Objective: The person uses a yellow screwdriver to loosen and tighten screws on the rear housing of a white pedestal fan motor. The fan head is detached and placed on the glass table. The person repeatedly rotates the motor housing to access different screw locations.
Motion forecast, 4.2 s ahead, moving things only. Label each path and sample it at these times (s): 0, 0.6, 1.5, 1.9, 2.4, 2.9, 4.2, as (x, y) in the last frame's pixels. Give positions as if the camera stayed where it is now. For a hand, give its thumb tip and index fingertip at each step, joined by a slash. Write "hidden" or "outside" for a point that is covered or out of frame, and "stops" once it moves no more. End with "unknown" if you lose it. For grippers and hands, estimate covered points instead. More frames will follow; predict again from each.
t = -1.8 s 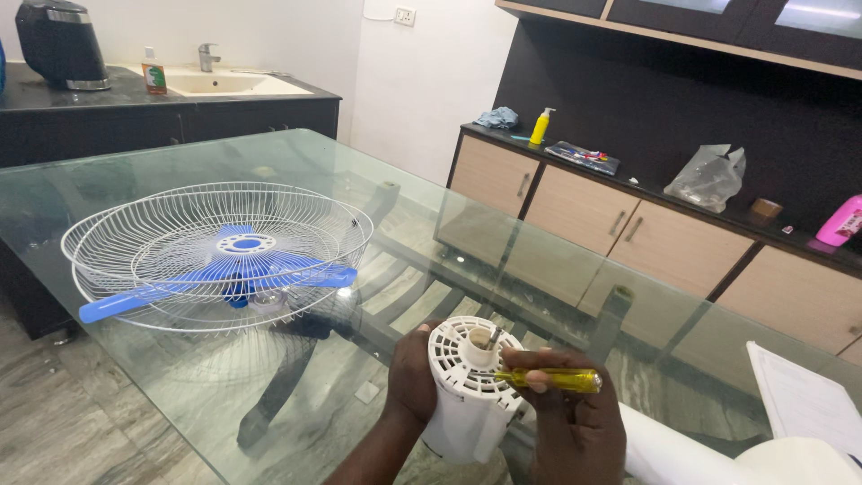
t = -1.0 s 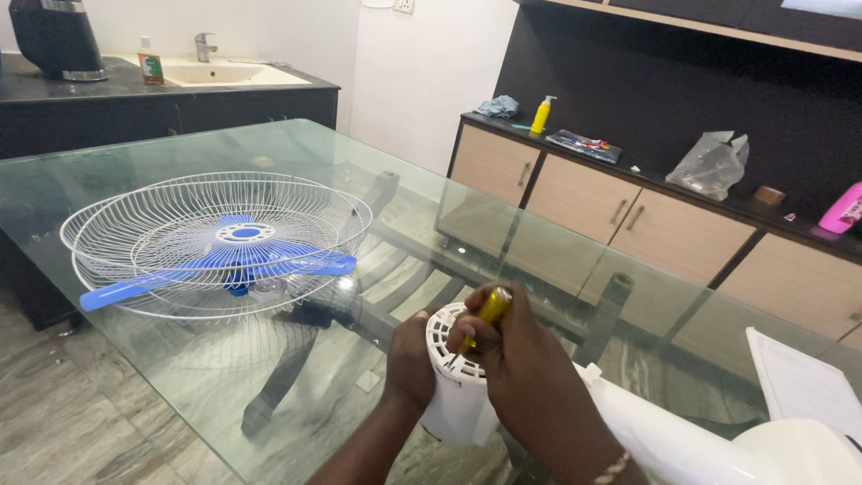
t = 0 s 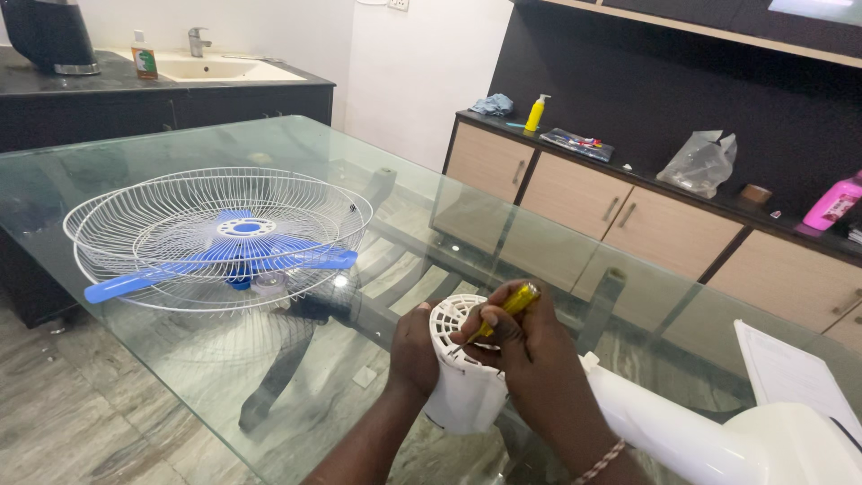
yellow screwdriver: (501, 313) (447, 291) (513, 308) (514, 411) (494, 393) (485, 384) (520, 364)
white fan body with motor housing and base: (466, 373) (459, 388) (470, 376) (472, 369) (476, 358) (477, 353) (502, 338)
left hand: (422, 308)/(455, 310) (432, 312)/(437, 308) (423, 310)/(458, 314) (421, 306)/(439, 305) (434, 288)/(447, 300) (448, 286)/(464, 296) (514, 356)/(484, 297)
right hand: (493, 305)/(489, 302) (435, 298)/(450, 291) (527, 285)/(514, 295) (513, 433)/(536, 423) (487, 409)/(494, 397) (476, 402)/(481, 387) (509, 383)/(526, 378)

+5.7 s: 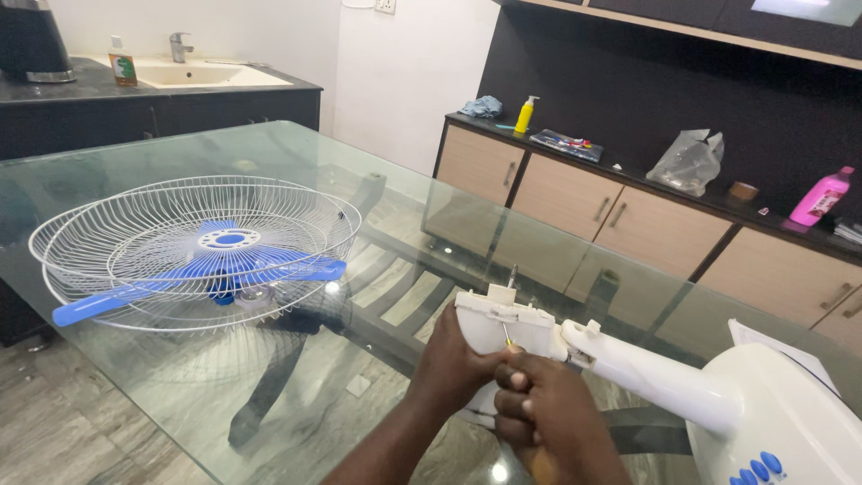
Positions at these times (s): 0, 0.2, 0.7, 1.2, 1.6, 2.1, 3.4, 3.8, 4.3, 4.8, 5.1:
yellow screwdriver: (512, 346) (505, 356) (529, 359) (534, 358) (517, 345) (523, 339) (497, 306) (507, 307) (499, 309) (570, 310) (564, 322)
white fan body with motor housing and base: (493, 337) (491, 337) (494, 354) (500, 358) (499, 381) (507, 383) (503, 381) (503, 364) (501, 369) (483, 376) (497, 359)
left hand: (517, 352)/(477, 308) (521, 357)/(491, 314) (506, 372)/(485, 318) (519, 367)/(460, 339) (511, 354)/(460, 364) (515, 357)/(478, 360) (509, 359)/(486, 358) (540, 379)/(437, 327) (524, 386)/(453, 324) (505, 373)/(460, 314) (523, 430)/(462, 313)
right hand: (512, 352)/(508, 357) (498, 368)/(503, 371) (530, 370)/(539, 368) (534, 372)/(541, 376) (510, 351)/(531, 361) (525, 344)/(518, 333) (504, 324)/(510, 312) (500, 320)/(506, 311) (501, 322)/(517, 316) (555, 317)/(557, 317) (562, 330)/(571, 328)

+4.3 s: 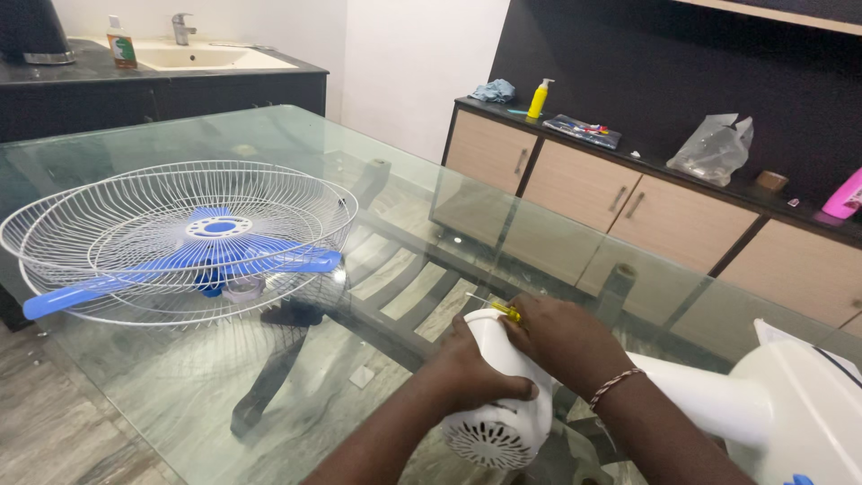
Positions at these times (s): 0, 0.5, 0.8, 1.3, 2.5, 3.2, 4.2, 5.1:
yellow screwdriver: (504, 309) (582, 312) (575, 325) (559, 329) (563, 357) (571, 337) (595, 327) (555, 319)
white fan body with motor housing and base: (504, 375) (484, 382) (500, 365) (478, 376) (503, 343) (494, 352) (493, 338) (490, 345)
left hand: (529, 395)/(453, 322) (507, 382)/(462, 312) (526, 447)/(463, 312) (433, 452)/(438, 379) (507, 270)/(468, 291) (468, 260)/(456, 300) (542, 290)/(501, 262) (530, 300)/(490, 284)
right hand: (505, 323)/(523, 317) (566, 320)/(568, 318) (573, 334)/(583, 331) (557, 343)/(571, 339) (548, 363)/(550, 359) (563, 345)/(579, 355) (614, 305)/(588, 324) (550, 294)/(564, 285)

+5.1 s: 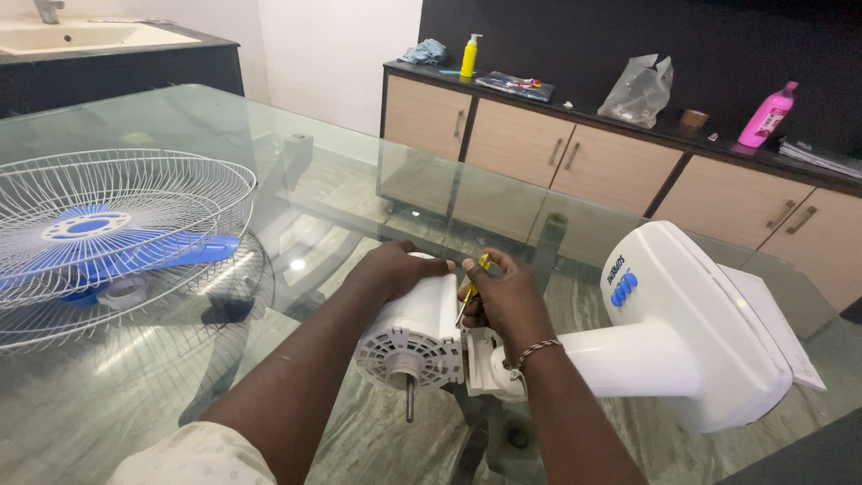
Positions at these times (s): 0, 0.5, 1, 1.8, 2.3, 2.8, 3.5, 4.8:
yellow screwdriver: (473, 287) (471, 280) (453, 270) (458, 262) (442, 266) (442, 305) (447, 305) (449, 326)
white fan body with motor housing and base: (415, 323) (416, 327) (409, 331) (415, 337) (415, 335) (414, 338) (418, 339) (418, 343)
left hand: (449, 271)/(412, 258) (446, 269)/(411, 259) (443, 266)/(413, 264) (444, 266)/(419, 270) (435, 255)/(419, 269) (430, 262)/(432, 261) (435, 259)/(424, 270) (438, 264)/(429, 269)
right hand: (463, 261)/(481, 251) (447, 278)/(471, 272) (443, 270)/(456, 263) (448, 263)/(470, 247) (431, 265)/(447, 254) (420, 266)/(445, 267) (426, 268)/(450, 265) (438, 271)/(455, 258)

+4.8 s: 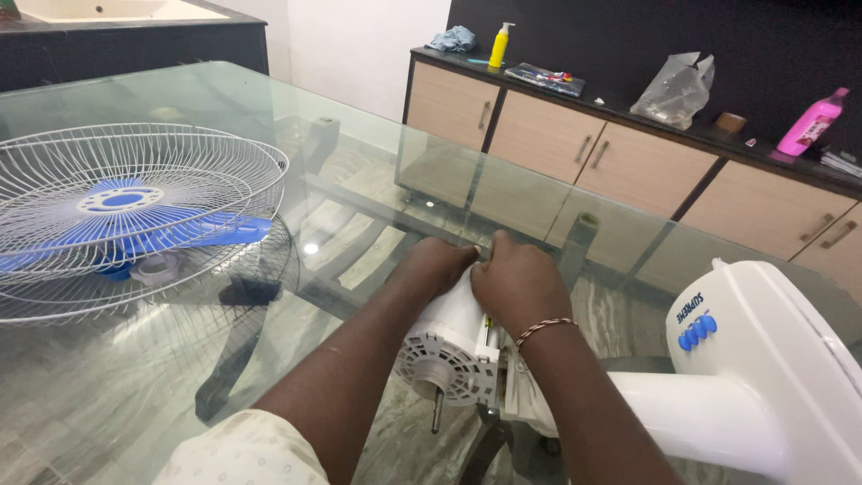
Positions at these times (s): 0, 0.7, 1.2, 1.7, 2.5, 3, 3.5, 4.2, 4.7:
yellow screwdriver: (489, 321) (484, 293) (489, 286) (478, 285) (483, 303) (464, 318) (469, 260) (466, 312) hidden
white fan body with motor housing and base: (451, 335) (454, 342) (457, 337) (448, 345) (449, 339) (444, 345) stops
left hand: (476, 256)/(465, 261) (477, 251)/(457, 267) (475, 256)/(458, 266) (466, 268)/(458, 271) (421, 377)/(415, 331) (426, 374)/(421, 331) (435, 381)/(423, 334) (430, 376)/(421, 329) (439, 375)/(422, 332)
right hand: (481, 264)/(498, 251) (468, 274)/(489, 260) (476, 260)/(499, 243) (463, 258)/(481, 240) (483, 255)/(507, 255) (462, 264)/(487, 255) (450, 238)/(474, 229) (473, 251)/(507, 250) (467, 252)/(500, 245)

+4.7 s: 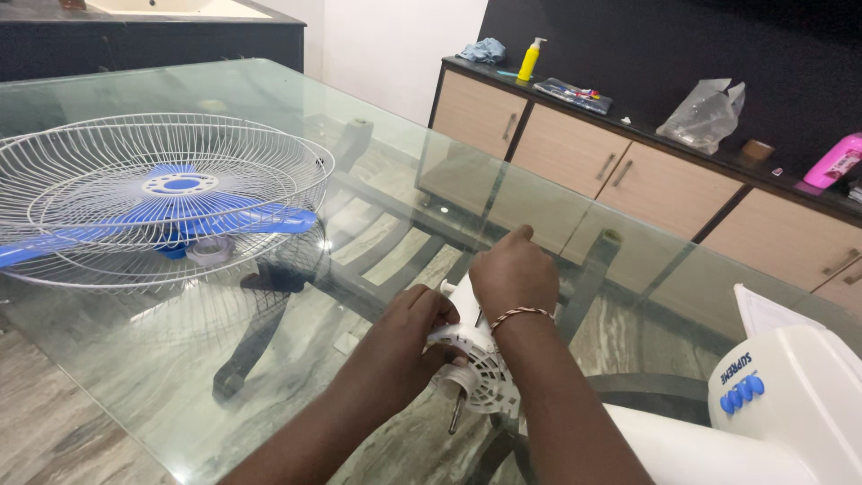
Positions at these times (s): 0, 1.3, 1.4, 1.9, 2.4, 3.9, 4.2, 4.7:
yellow screwdriver: hidden (504, 292) (522, 335) (510, 390) (499, 382) (492, 325) (517, 348) (556, 337)
white fan body with motor housing and base: (471, 339) (484, 342) (484, 341) (480, 328) (483, 324) (473, 336) (468, 329) (477, 332)
left hand: (464, 360)/(451, 320) (461, 370)/(450, 329) (467, 369)/(454, 328) (468, 357)/(458, 317) (469, 351)/(457, 312) (452, 354)/(443, 313) (441, 369)/(418, 335) (442, 357)/(426, 333)
right hand: (492, 254)/(522, 249) (526, 294)/(548, 314) (513, 346)/(539, 347) (503, 403)/(503, 365) (495, 409)/(496, 365) (500, 348)/(488, 331) (505, 358)/(513, 331) (548, 357)/(558, 339)

